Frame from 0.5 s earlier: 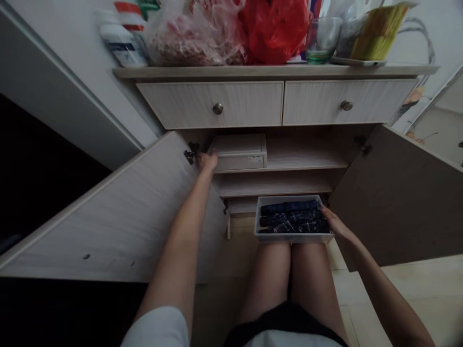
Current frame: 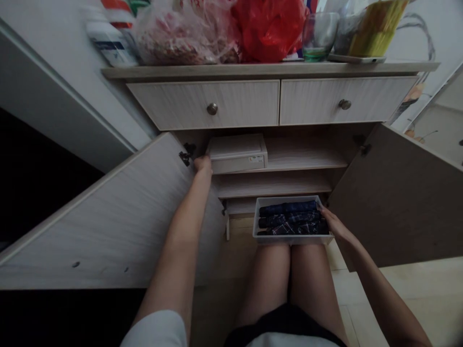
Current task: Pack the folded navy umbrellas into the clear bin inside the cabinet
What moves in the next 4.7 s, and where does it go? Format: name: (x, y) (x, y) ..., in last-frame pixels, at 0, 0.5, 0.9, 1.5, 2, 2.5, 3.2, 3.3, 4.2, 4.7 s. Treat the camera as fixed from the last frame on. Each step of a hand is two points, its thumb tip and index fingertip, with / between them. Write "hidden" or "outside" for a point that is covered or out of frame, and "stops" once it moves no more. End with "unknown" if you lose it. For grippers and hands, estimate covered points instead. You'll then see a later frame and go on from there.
white plastic drawer housing: (235, 155) (237, 156) (235, 159) (231, 171) (239, 175) (240, 174) (260, 175) (264, 175) (275, 172) (277, 160)
clear plastic bin: (292, 221) (291, 220) (293, 219) (319, 194) (316, 177) (310, 175) (310, 174) (311, 176) hidden hidden
folded navy umbrella: (289, 209) (289, 208) (290, 208) (315, 181) (314, 166) (308, 166) (307, 164) (308, 165) hidden hidden
folded navy plaid umbrella: (292, 226) (292, 225) (294, 225) (317, 199) (316, 181) (310, 178) (310, 177) (311, 177) hidden hidden
right hand: (321, 209)/(313, 205) (320, 209)/(312, 204) (321, 209)/(316, 204) (351, 189)/(348, 185) (349, 170)/(345, 167) (340, 165)/(337, 164) (322, 166)/(319, 164) (320, 166)/(316, 164) unknown

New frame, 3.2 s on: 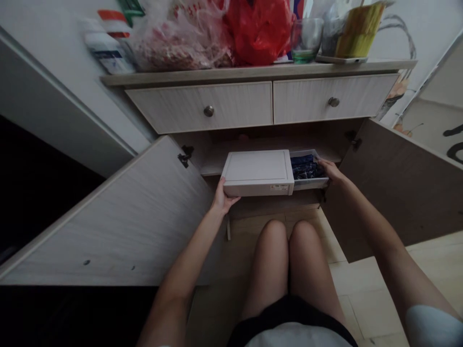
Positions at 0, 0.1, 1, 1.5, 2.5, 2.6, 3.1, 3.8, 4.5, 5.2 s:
white plastic drawer housing: (258, 173) (261, 173) (271, 169) (273, 158) (273, 155) (274, 154) (273, 149) (272, 143) stops
left hand: (224, 179)/(229, 179) (227, 178)/(232, 179) (240, 176)/(244, 177) (252, 170)/(248, 172) (266, 176)/(259, 163) (266, 176)/(259, 163) (266, 168)/(258, 155) (265, 157)/(258, 144) (265, 154)/(259, 141) (245, 163)/(244, 155)

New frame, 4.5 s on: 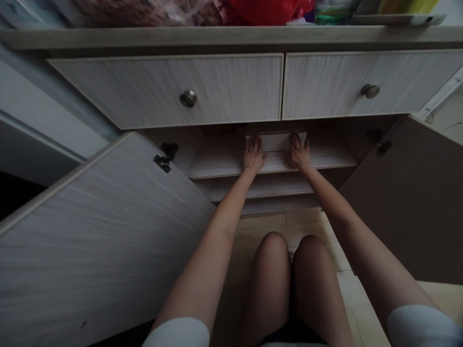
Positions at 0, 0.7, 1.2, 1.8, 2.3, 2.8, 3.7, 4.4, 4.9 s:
left light wood cabinet door: (101, 249) (101, 249) (101, 249) (142, 236) (206, 204) (221, 188) (220, 178) (219, 180) (219, 185)
right light wood cabinet door: (412, 202) (412, 202) (412, 202) (410, 203) (371, 193) (336, 176) (333, 170) (334, 172) (338, 178)
left hand: (267, 154)/(261, 137) (243, 169)/(242, 157) unknown
right hand: (287, 151)/(289, 137) (317, 158)/(315, 148) unknown

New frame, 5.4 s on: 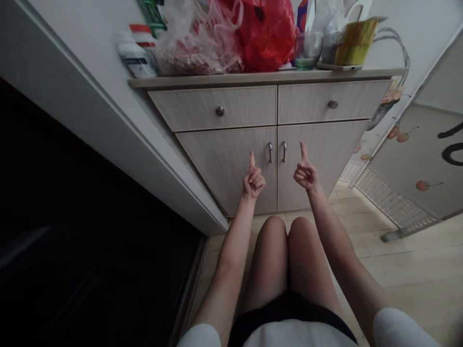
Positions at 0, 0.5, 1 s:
left hand: (254, 166)/(253, 153) (258, 171)/(258, 160) (272, 157)/(272, 153)
right hand: (297, 161)/(300, 144) (297, 163)/(297, 150) (280, 149)/(282, 149)

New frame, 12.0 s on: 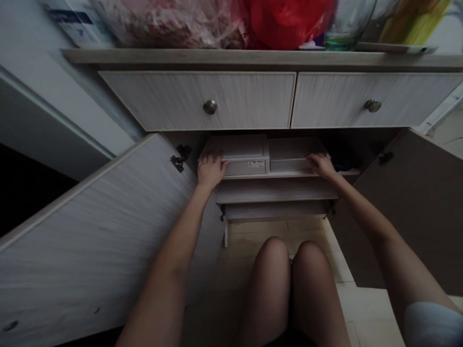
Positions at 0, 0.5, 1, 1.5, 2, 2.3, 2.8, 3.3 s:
left light wood cabinet door: (116, 239) (116, 239) (123, 239) (194, 216) (231, 189) (234, 184) (231, 179) (231, 176)
right light wood cabinet door: (404, 210) (404, 210) (422, 217) (379, 205) (340, 184) (336, 181) (333, 176) (331, 174)
left hand: (228, 162)/(223, 153) (197, 209)/(174, 185) outside/(39, 284) (162, 295)/(162, 278) (267, 210)/(265, 207) (279, 186)/(278, 184) (281, 173)/(280, 172) (282, 168)/(280, 167)

